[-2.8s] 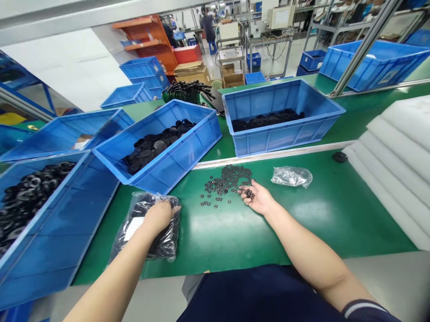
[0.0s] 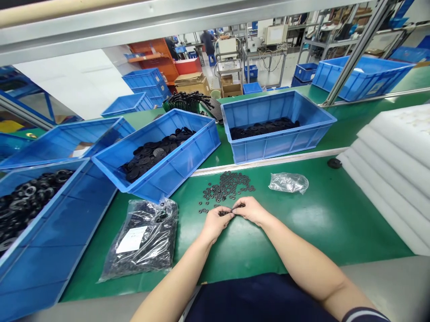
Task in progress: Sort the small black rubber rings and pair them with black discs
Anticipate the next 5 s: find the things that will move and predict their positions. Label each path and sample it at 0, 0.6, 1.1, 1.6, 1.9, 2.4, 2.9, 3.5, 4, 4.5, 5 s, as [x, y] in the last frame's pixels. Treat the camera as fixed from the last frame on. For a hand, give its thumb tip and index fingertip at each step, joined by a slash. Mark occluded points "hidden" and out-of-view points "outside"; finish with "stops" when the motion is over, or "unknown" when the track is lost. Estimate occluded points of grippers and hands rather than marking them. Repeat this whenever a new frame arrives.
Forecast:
handful of paired black rings and discs: [241, 206] [243, 205] [245, 204] [249, 200] [247, 200] [250, 199] [252, 196] [251, 199] [244, 203] [250, 197] hidden
handful of small black discs: [222, 213] [223, 212] [224, 210] [220, 202] [215, 219] hidden hidden hidden [229, 212] [227, 216] [229, 225]
single small black disc: hidden hidden hidden [249, 231] [249, 231] [249, 231] [272, 221] hidden hidden hidden hidden
left hand: [238, 213]/[233, 212] [237, 210]/[235, 213] [239, 209]/[236, 212] [231, 198]/[227, 201] [222, 212]/[223, 211] [256, 236]/[256, 228] [262, 228]/[261, 225] [244, 212]/[242, 216] [238, 205]/[235, 210] [230, 205]/[231, 208] [237, 213]/[237, 217]
right hand: [233, 211]/[234, 209] [233, 213]/[234, 211] [239, 203]/[241, 200] [240, 195]/[242, 197] [239, 198]/[241, 199] [242, 193]/[244, 195] [245, 192]/[246, 192] [243, 198]/[246, 195] [236, 210]/[238, 207] [244, 201]/[246, 201] [258, 204]/[258, 205]

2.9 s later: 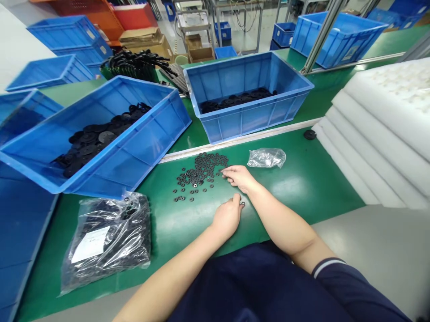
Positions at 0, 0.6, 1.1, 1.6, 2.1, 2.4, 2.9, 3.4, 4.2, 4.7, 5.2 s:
handful of paired black rings and discs: [230, 177] [229, 180] [222, 186] [229, 179] hidden hidden hidden hidden hidden [240, 180] [234, 187]
handful of small black discs: hidden hidden [205, 198] [204, 202] [206, 210] [206, 207] [208, 208] [214, 205] [212, 202] [210, 204] [208, 205]
single small black ring: hidden hidden hidden hidden [235, 191] [235, 190] [214, 195] [219, 195] hidden hidden hidden
left hand: [242, 207]/[241, 204] [223, 195]/[221, 199] [215, 189]/[213, 194] [206, 190]/[208, 193] [213, 197]/[215, 200] [210, 194]/[217, 198] [209, 194]/[214, 201] [218, 192]/[218, 200] [220, 192]/[220, 198] [222, 184]/[215, 191] [216, 193]/[215, 197]
right hand: [221, 173]/[224, 174] [220, 180]/[223, 177] [214, 193]/[216, 190] [222, 183]/[224, 183] [237, 184]/[237, 186] [236, 194]/[234, 190] [214, 197]/[212, 195] [219, 198]/[217, 196] [225, 182]/[226, 183] [232, 175]/[235, 175] [225, 186]/[229, 185]

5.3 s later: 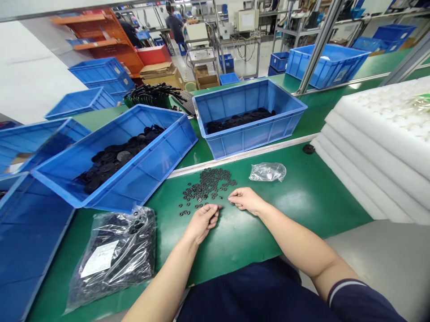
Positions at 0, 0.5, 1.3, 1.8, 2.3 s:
handful of small black discs: [212, 218] [215, 206] [216, 209] [216, 202] [210, 213]
left hand: [220, 206]/[221, 208] [223, 196]/[221, 197] [227, 204]/[226, 202] [224, 204]/[222, 204] [216, 203]/[215, 203]
right hand: [227, 200]/[230, 199] [229, 198]/[231, 196] [226, 205]/[228, 204] [234, 193]/[236, 190] [229, 199]/[229, 197]

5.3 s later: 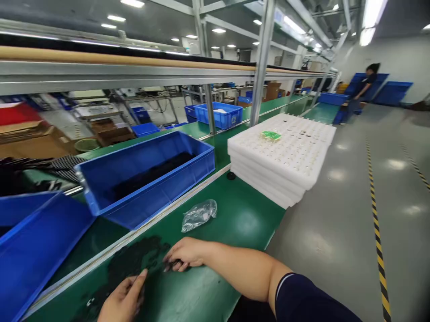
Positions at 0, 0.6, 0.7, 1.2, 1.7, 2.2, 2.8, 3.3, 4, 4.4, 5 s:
handful of paired black rings and discs: [173, 263] [170, 274] [169, 275] [167, 276] [164, 275] [164, 275] [168, 270] [167, 271] [163, 281] [163, 280] [181, 237]
handful of small black discs: hidden outside outside outside [140, 310] outside outside outside outside outside outside
left hand: [146, 278]/[142, 286] [132, 307]/[143, 311] [133, 308]/[144, 309] [147, 300]/[149, 296] [156, 293]/[157, 287] [149, 294]/[155, 293] [137, 297]/[128, 312] [139, 307]/[143, 304] [146, 299]/[150, 302] [148, 293]/[150, 303] [141, 308]/outside
right hand: [166, 264]/[164, 265] [156, 278]/[157, 278] [154, 281]/[158, 276] [152, 287]/[155, 281] [153, 296]/[156, 290] [152, 294]/[158, 285] [157, 269]/[160, 267] [156, 268]/[161, 268] [150, 284]/[153, 283] [152, 298]/[155, 291] [175, 235]/[172, 238]

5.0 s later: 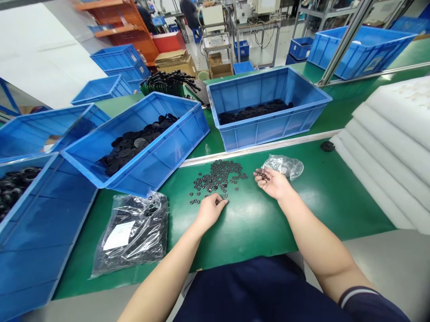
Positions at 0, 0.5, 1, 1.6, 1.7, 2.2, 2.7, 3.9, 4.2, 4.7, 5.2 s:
handful of paired black rings and discs: [263, 176] [248, 194] [244, 197] [245, 198] [245, 198] [244, 195] [245, 196] [244, 196] [245, 192] [248, 191] [245, 197]
handful of small black discs: [218, 202] [211, 209] [223, 214] [225, 211] [225, 210] [226, 205] [227, 206] [229, 209] [226, 200] [217, 202] [223, 208]
left hand: [227, 200]/[222, 205] [219, 199]/[220, 202] [231, 205]/[232, 204] [234, 203]/[233, 200] [235, 202]/[233, 201] [239, 205]/[237, 202] [238, 201]/[236, 201] [238, 199]/[235, 202] [238, 199]/[235, 202] [226, 193]/[225, 194] [231, 197]/[228, 200]
right hand: [259, 171]/[257, 173] [242, 186]/[244, 190] [237, 197]/[235, 194] [237, 198]/[237, 196] [236, 198]/[237, 196] [236, 202]/[237, 201] [237, 203]/[238, 202] [238, 202]/[236, 200] [241, 196]/[239, 193] [242, 187]/[240, 187] [237, 197]/[236, 196]

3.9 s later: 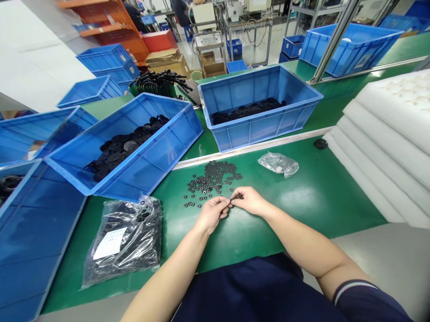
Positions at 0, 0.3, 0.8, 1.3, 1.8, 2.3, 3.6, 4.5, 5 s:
handful of small black discs: [223, 210] [221, 202] [211, 204] [218, 210] [219, 210] [220, 204] [201, 210] [215, 214] [218, 213]
left hand: [232, 200]/[229, 203] [233, 200]/[230, 203] [220, 194]/[219, 195] [225, 198]/[223, 201] [229, 203]/[227, 199] [234, 204]/[231, 200] [211, 209]/[208, 211] [223, 204]/[224, 202] [224, 199]/[224, 205]
right hand: [233, 203]/[231, 201] [236, 197]/[234, 194] [237, 187]/[235, 187] [231, 198]/[231, 197] [232, 197]/[233, 196] [231, 203]/[232, 200] [235, 193]/[233, 192] [232, 197]/[232, 196] [230, 202]/[230, 197]

